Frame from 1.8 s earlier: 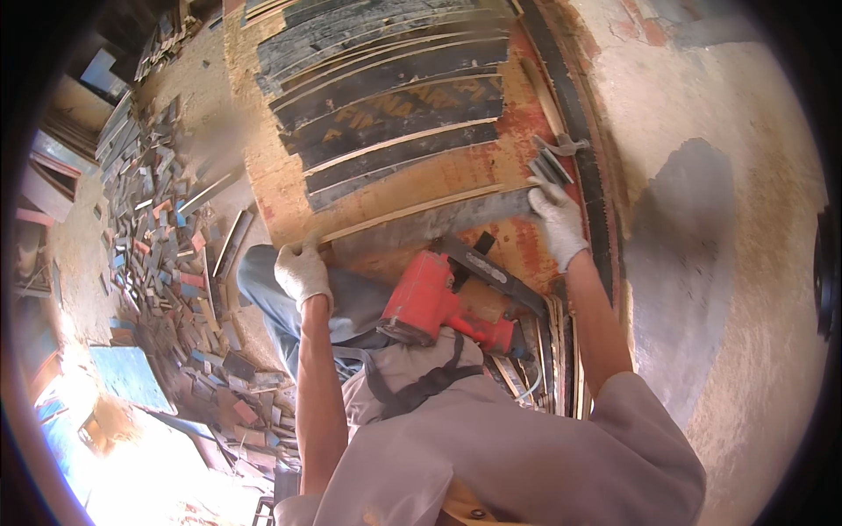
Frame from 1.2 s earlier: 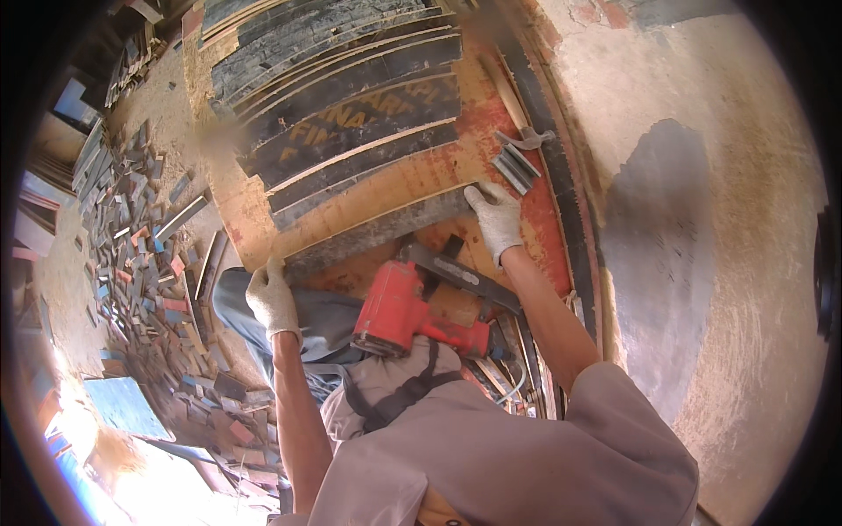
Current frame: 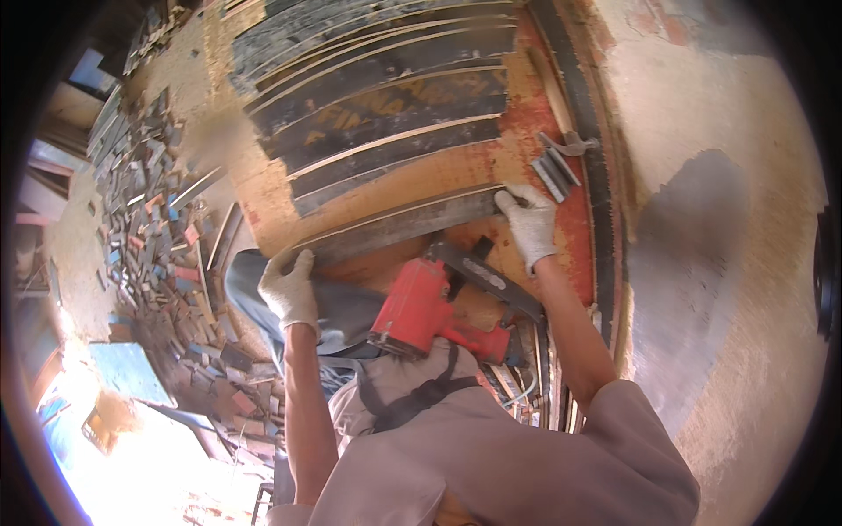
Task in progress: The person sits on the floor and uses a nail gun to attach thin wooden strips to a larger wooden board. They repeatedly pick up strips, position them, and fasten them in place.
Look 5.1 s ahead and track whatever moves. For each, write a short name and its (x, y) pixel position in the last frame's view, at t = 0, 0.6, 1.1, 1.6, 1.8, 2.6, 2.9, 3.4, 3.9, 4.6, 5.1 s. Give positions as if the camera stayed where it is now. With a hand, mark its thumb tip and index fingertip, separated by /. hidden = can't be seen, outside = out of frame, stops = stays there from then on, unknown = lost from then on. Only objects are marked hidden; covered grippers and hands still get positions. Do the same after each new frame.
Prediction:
red pneumatic nail gun: (426, 310) (426, 310) (426, 310) (426, 310) (426, 310) (519, 276) (576, 243) (583, 240) (573, 247) (574, 253) (535, 254)
left hand: (306, 253)/(296, 247) (311, 252)/(297, 245) (309, 250)/(296, 245) (351, 229)/(340, 211) (384, 221)/(377, 215) (386, 217)/(380, 217) (385, 218)/(379, 216) (380, 225)/(378, 219) (378, 231)/(377, 222) (378, 229)/(377, 222) (381, 224)/(379, 220)
right hand: (499, 194)/(501, 183) (503, 192)/(505, 183) (503, 193)/(505, 183) (497, 192)/(501, 186) (496, 189)/(500, 187) (515, 303)/(514, 280) (557, 264)/(561, 282) (561, 270)/(562, 285) (545, 275)/(548, 271) (543, 277)/(546, 269) (512, 284)/(513, 284)

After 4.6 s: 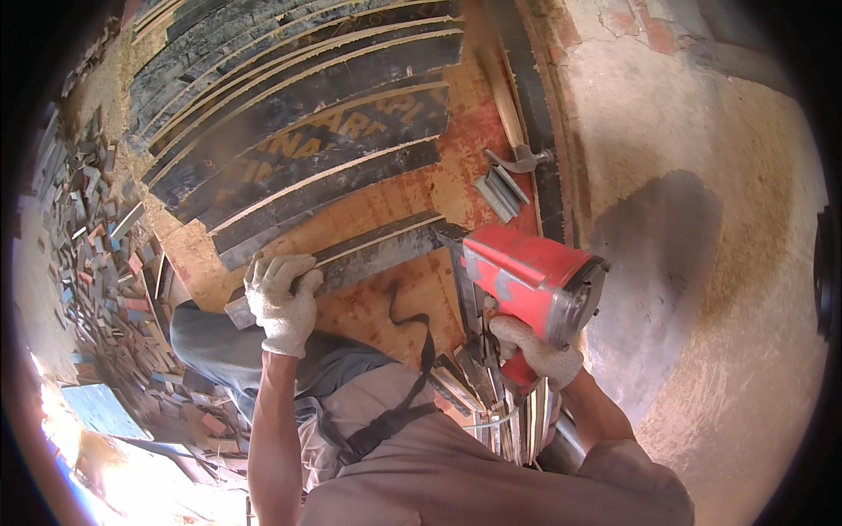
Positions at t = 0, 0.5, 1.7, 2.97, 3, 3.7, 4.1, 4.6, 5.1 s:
red pneumatic nail gun: (522, 296) (479, 301) (458, 321) (418, 327) (422, 328) (363, 354) stops
grey plywood strip: (335, 271) (343, 255) (397, 220) (405, 216) (402, 211) (156, 292) (153, 256) stops
narrow pale-edged wooden strip: (333, 254) (341, 240) (392, 207) (398, 202) (395, 199) (144, 290) (148, 259) stops
black plywood strip: (322, 185) (322, 185) (322, 185) (322, 185) (322, 185) (322, 185) (322, 185) (315, 230) (336, 248)
narrow dark plywood strip: (325, 201) (325, 201) (325, 201) (325, 201) (325, 201) (325, 201) (316, 210) (312, 205) (333, 229)
left hand: (312, 274)/(310, 267) (315, 268)/(312, 265) (297, 274)/(308, 272) (304, 277)/(321, 277) (302, 277)/(319, 278) (130, 344)/(123, 338) (229, 245)/(222, 242) (237, 264)/(221, 255) (240, 272)/(227, 269)
right hand: (489, 321)/(492, 307) (456, 329)/(458, 326) (440, 341)/(449, 362) (408, 353)/(416, 353) (409, 353)/(416, 347) (416, 250)/(426, 216) (418, 185)/(442, 153) (409, 198)/(425, 168) (430, 217)/(445, 189)

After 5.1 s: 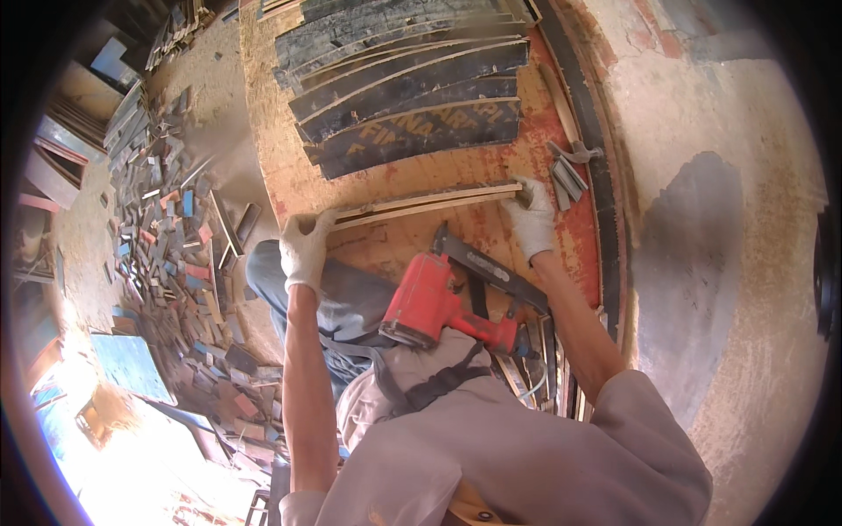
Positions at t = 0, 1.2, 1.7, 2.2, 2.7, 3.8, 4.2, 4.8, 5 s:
red pneumatic nail gun: (438, 302) (438, 302) (438, 302) (438, 302) (438, 302) (438, 302) (438, 302) (508, 277) (577, 250)
left hand: (331, 220)/(316, 221) (312, 215)/(311, 216) (318, 232)/(309, 225) (317, 235)/(305, 228) (322, 235)/(310, 229) (378, 218)/(369, 202) (418, 213)/(414, 206) stops
right hand: (502, 200)/(515, 177) (515, 196)/(517, 187) (510, 202)/(510, 196) (510, 202)/(509, 196) (515, 201)/(513, 200) (505, 200)/(507, 200) (510, 223)/(525, 208) (495, 310)/(502, 290) (549, 281)/(546, 286)

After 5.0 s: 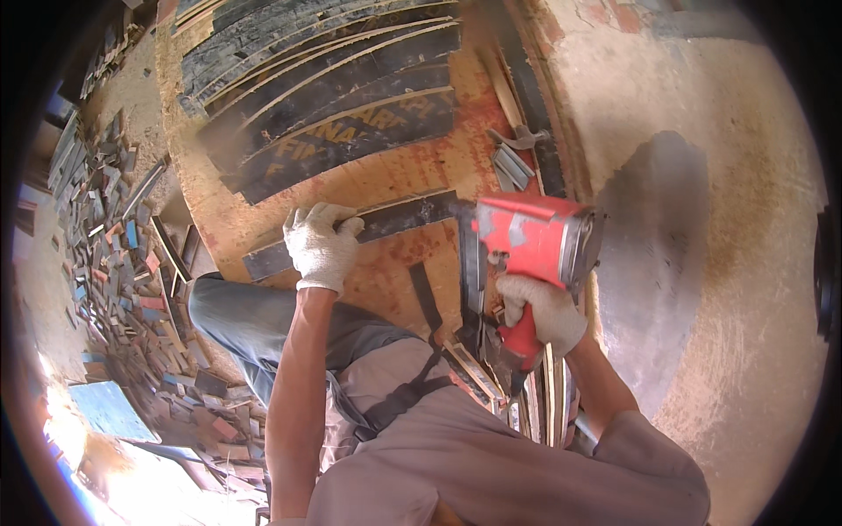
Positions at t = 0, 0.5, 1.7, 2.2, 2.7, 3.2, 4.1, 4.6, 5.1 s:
red pneumatic nail gun: (526, 252) (522, 241) (470, 247) (473, 262) (463, 265) (434, 274) (428, 279) (475, 245) (503, 244)
black plywood strip: (355, 227) (357, 227) (380, 220) (392, 230) (400, 225) (398, 209) (400, 212) stops
narrow dark plywood strip: (354, 213) (356, 213) (376, 205) (385, 215) (393, 212) (390, 197) stops
left hand: (356, 221)/(351, 217) (354, 221)/(349, 218) (309, 215)/(284, 215) (300, 245)/(312, 243) (315, 245)/(326, 243) (317, 242)/(326, 237) (320, 246)/(327, 240) (316, 246)/(325, 243) (310, 245)/(319, 242)
right hand: (499, 286)/(496, 289) (501, 268)/(497, 269) (453, 277)/(450, 283) (456, 288)/(465, 309) (450, 295)/(447, 301) (421, 311)/(432, 310) (421, 314)/(429, 302) (465, 277)/(467, 285) (491, 273)/(486, 278)

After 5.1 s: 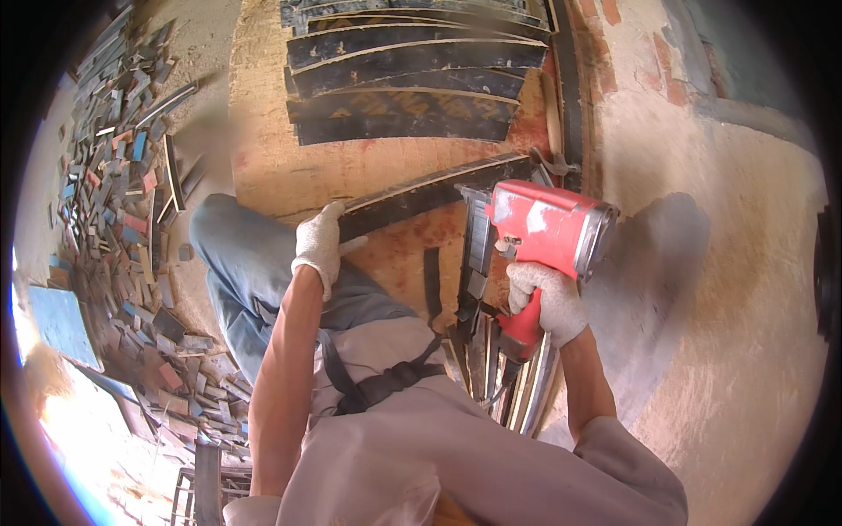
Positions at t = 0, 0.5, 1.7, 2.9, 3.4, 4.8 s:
red pneumatic nail gun: (537, 243) (566, 222) (562, 232) (505, 243) (496, 242) (416, 295)
black plywood strip: (424, 200) (379, 193) (379, 193) (406, 198) (407, 190) (405, 187)
narrow dark plywood strip: (421, 183) (380, 170) (380, 170) (405, 181) (405, 173) (404, 172)
left hand: (338, 200)/(344, 202) (487, 241)/(433, 191) (474, 272)/(449, 228) (311, 190)/(320, 194) (315, 186)/(322, 190) (305, 186)/(316, 191)
right hand: (514, 270)/(508, 274) (547, 238)/(524, 218) (549, 248)/(519, 229) (477, 268)/(476, 279) (468, 271)/(471, 286) (485, 253)/(488, 238)

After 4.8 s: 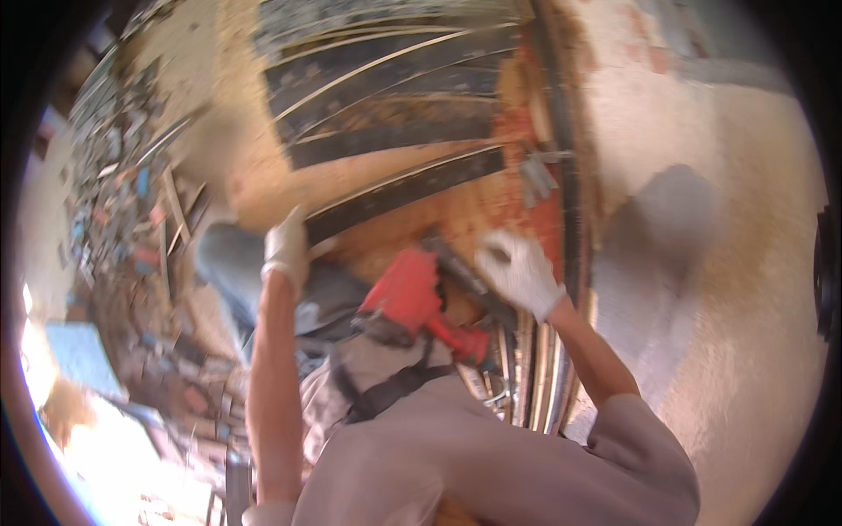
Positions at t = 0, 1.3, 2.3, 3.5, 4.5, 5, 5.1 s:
claw hammer with wooden handle: (541, 116) (486, 289) (421, 178) (509, 253) stops
black plywood strip: (400, 193) (401, 188) (390, 187) (251, 229) (157, 208) stops
narrow dark plywood strip: (397, 179) (399, 177) (371, 183) (245, 220) (149, 211) stops
thin pale wooden strip: (392, 59) (392, 59) (392, 59) (392, 59) (412, 70) (405, 161) (379, 178)
black scuffed plywood strip: (397, 71) (397, 71) (397, 71) (397, 71) (412, 89) (434, 182) (438, 218)
left hand: (302, 204)/(314, 207) (307, 202)/(315, 201) (318, 197)/(317, 207) (168, 294)/(178, 290) (297, 114)/(258, 99) (265, 193)/(260, 173) (266, 213)/(261, 194)
right hand: (484, 250)/(486, 234) (484, 287)/(476, 267) (414, 194)/(430, 177) (493, 254)/(505, 238) (488, 70)/(510, 45) (527, 191)/(527, 179) (543, 203)/(540, 191)

